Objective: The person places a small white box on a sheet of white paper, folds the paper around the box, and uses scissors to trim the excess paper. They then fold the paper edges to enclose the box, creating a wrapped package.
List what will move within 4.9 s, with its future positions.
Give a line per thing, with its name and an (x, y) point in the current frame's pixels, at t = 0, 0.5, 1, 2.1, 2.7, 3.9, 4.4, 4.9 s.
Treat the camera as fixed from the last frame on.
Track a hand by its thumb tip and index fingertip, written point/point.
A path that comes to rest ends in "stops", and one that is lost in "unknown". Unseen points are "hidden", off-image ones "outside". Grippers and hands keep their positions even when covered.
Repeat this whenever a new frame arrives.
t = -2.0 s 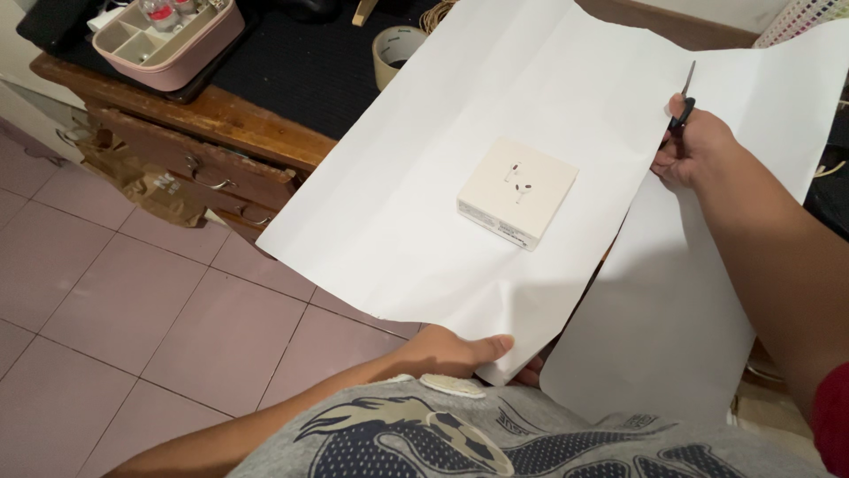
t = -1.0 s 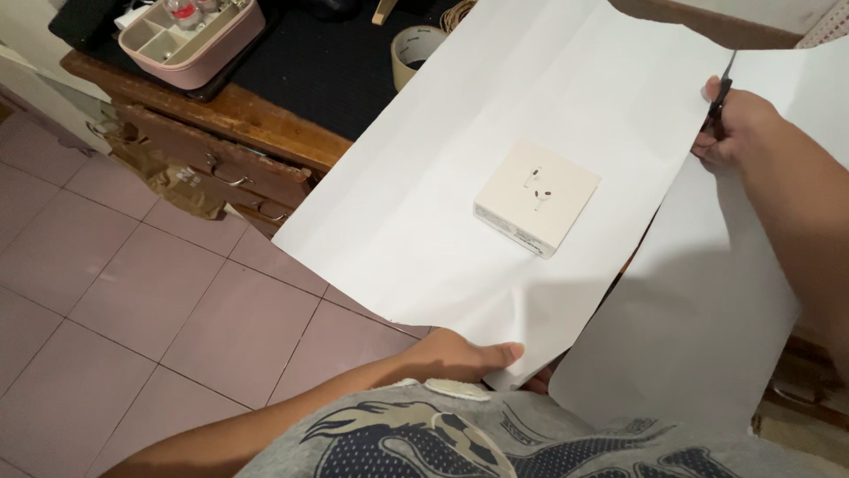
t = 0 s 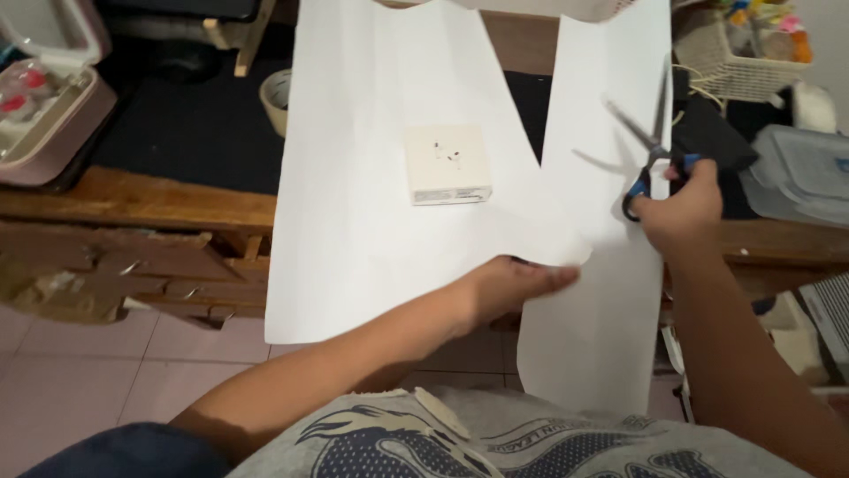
large white paper sheet: (405, 173) (376, 163) (376, 163) (376, 163) (376, 163) (455, 176) (500, 154) (478, 151)
narrow white paper strip: (600, 212) (684, 268) (701, 404) outside outside hidden hidden hidden
small white earbuds box: (447, 163) (447, 163) (447, 163) (447, 163) (447, 163) (438, 159) (517, 155) (510, 152)
blue-handled scissors: (658, 154) outside outside outside outside (583, 115) (636, 130) (618, 132)
left hand: (571, 274)/(557, 292) (562, 316)/(550, 309) (626, 445)/(694, 322) outside/(503, 397) (445, 442)/(448, 368) (339, 168)/(339, 149) (388, 165)/(380, 134) (372, 191)/(370, 164)
right hand: (630, 198)/(674, 177) (795, 205)/outside outside outside outside (551, 154)/(566, 145) (602, 158)/(617, 151) (606, 163)/(628, 179)

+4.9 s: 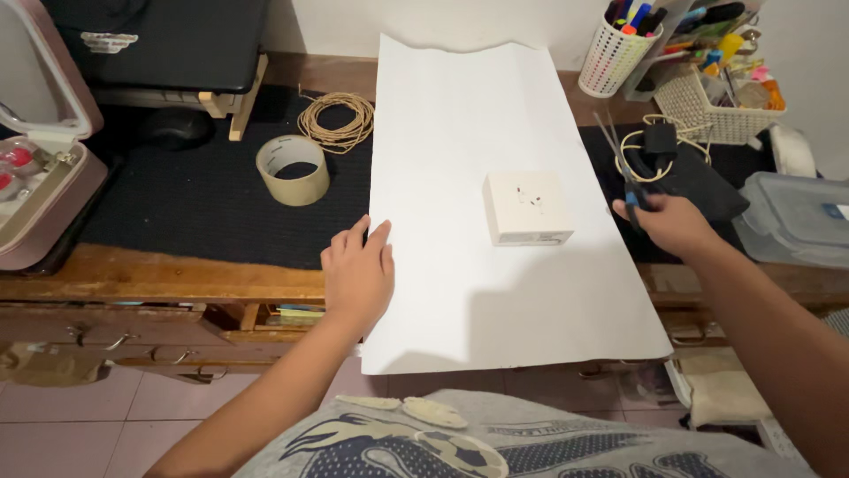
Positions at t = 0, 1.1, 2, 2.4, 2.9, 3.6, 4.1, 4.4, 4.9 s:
large white paper sheet: (494, 206) (487, 206) (487, 206) (487, 206) (487, 206) (487, 206) (493, 206) (523, 203) (538, 199)
small white earbuds box: (528, 207) (528, 207) (528, 207) (528, 207) (512, 211) (466, 170) (519, 151) stops
blue-handled scissors: (624, 175) (628, 192) stops
black pouch: (700, 186) (700, 186) (728, 164) (707, 183) stops
black charger with coiled cream cable: (654, 146) (654, 146) (686, 137) (680, 141) stops
left hand: (388, 250)/(385, 223) (388, 247)/(386, 223) (382, 251)/(380, 227) (383, 251)/(381, 227) (383, 255)/(381, 231) (387, 260)/(384, 235) (396, 215)/(383, 207) (435, 192)/(437, 190) (523, 195)/(503, 193)
right hand: (616, 207)/(636, 220) (666, 203)/(683, 187) (663, 177)/(716, 117) (640, 159)/(712, 103) (530, 257)/(502, 168) (476, 212)/(455, 150) (570, 189)/(625, 156) (579, 204)/(592, 193) (577, 197)/(590, 183)

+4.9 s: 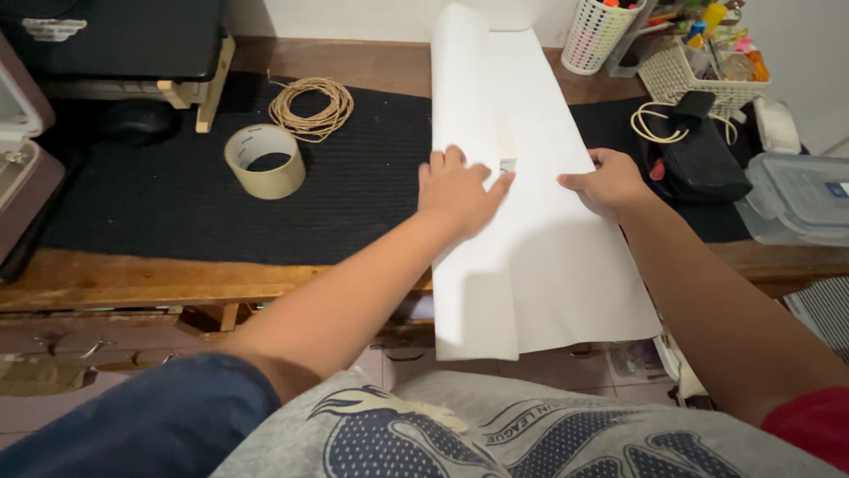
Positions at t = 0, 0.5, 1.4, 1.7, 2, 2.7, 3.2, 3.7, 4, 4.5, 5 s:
large white paper sheet: (520, 186) (506, 179) (499, 186) (496, 183) (498, 185) (500, 186) (477, 192) (504, 191) (510, 194) (511, 188) (492, 191)
left hand: (504, 183)/(483, 181) (484, 165)/(479, 131) (482, 163)/(474, 130) (478, 150)/(469, 127) (471, 149)/(473, 122) (476, 153)/(471, 124) (484, 169)/(480, 130) (464, 170)/(496, 138) (480, 158)/(485, 122) stops
right hand: (561, 181)/(574, 166) (563, 161)/(578, 169) (524, 238)/(550, 199) (622, 259)/(671, 222) (553, 200)/(579, 187) (549, 178)/(539, 130) (490, 181)/(485, 153) (551, 108)/(523, 126) (547, 121)/(562, 141) (553, 117)/(568, 126) (484, 93)/(482, 66)

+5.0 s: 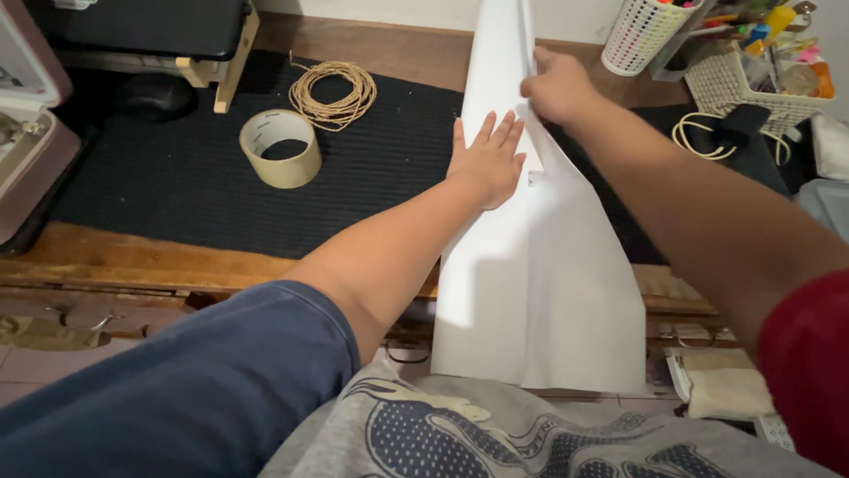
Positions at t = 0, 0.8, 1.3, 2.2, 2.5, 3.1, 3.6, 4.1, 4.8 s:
large white paper sheet: (524, 197) (510, 193) (506, 197) (507, 194) (503, 200) (497, 195) (497, 190) (504, 199) (495, 196)
left hand: (520, 154)/(519, 120) (517, 130)/(504, 137) (519, 128)/(497, 125) (511, 130)/(495, 125) (506, 129)/(489, 130) (506, 130)/(508, 120) (505, 132)/(508, 122) (501, 137)/(463, 105) (498, 128)/(481, 134)
right hand: (524, 89)/(525, 58) (565, 113)/(554, 103) (535, 365)/(548, 291) (558, 215)/(552, 200) (523, 172)/(538, 133) (503, 156)/(521, 121) (515, 111)/(533, 96) (531, 148)/(557, 115) (497, 173)/(523, 134)

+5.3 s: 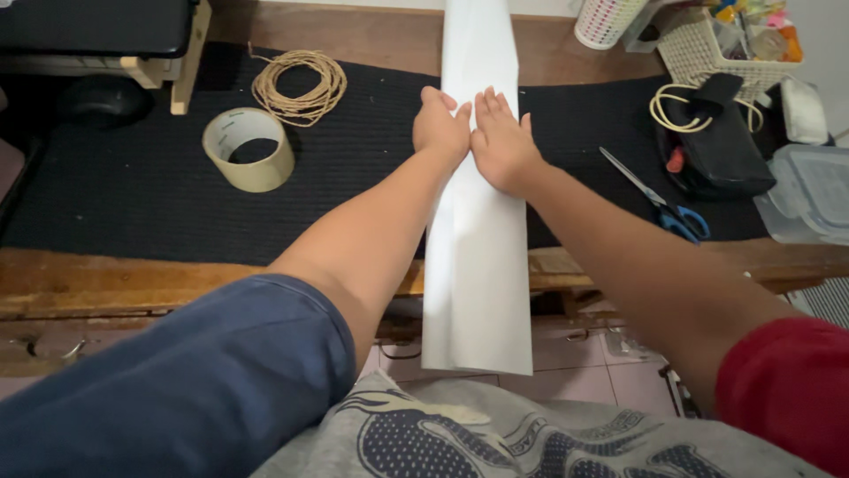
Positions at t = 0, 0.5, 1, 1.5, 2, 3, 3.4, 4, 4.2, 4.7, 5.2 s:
left hand: (467, 108)/(445, 106) (462, 109)/(452, 84) (472, 147)/(460, 108) (472, 127)/(479, 94) (489, 114)/(488, 86) (507, 125)/(485, 80) (498, 109)/(484, 79) (494, 110)/(483, 81) (493, 110)/(483, 81) (494, 112)/(485, 82) (473, 108)/(466, 55)
right hand: (479, 134)/(482, 96) (472, 112)/(469, 80) (473, 116)/(472, 81) (483, 156)/(473, 127) (451, 207)/(463, 158) (521, 156)/(509, 184) (514, 156)/(497, 190) (504, 236)/(485, 253) (504, 287)/(489, 301) (524, 373)/(518, 395) (492, 131)/(483, 112)

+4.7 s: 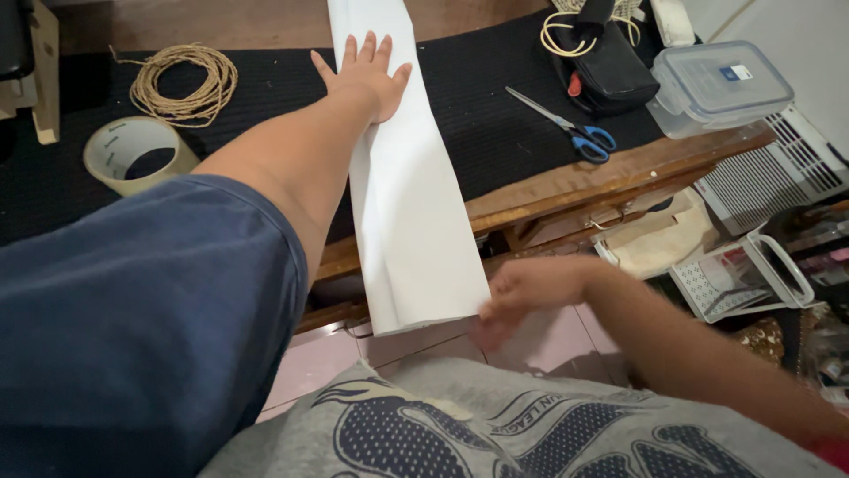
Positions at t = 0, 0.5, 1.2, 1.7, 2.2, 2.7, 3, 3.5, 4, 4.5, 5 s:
large white paper sheet: (401, 153) (391, 146) (401, 139) (399, 133) (393, 152) (338, 189) (329, 193) (330, 186) (324, 187) (314, 203) (312, 204)
left hand: (402, 64)/(386, 35) (381, 64)/(360, 7) (398, 202)/(361, 155) (400, 373)/(379, 315) (387, 283)/(403, 297) (147, 336)/(125, 346) (354, 182)/(317, 134) (378, 167)/(350, 124) (369, 165)/(342, 123) (358, 168)/(333, 126) (362, 168)/(337, 126)
right hand: (479, 315)/(480, 337) (401, 85)/(388, 66) (405, 96)/(384, 60) (406, 98)/(386, 63) (395, 99)/(377, 68) (348, 178)/(354, 143) (355, 171)/(348, 156) (371, 123)/(358, 95) (350, 104)/(330, 75) (388, 75)/(383, 36) (364, 102)/(343, 80)

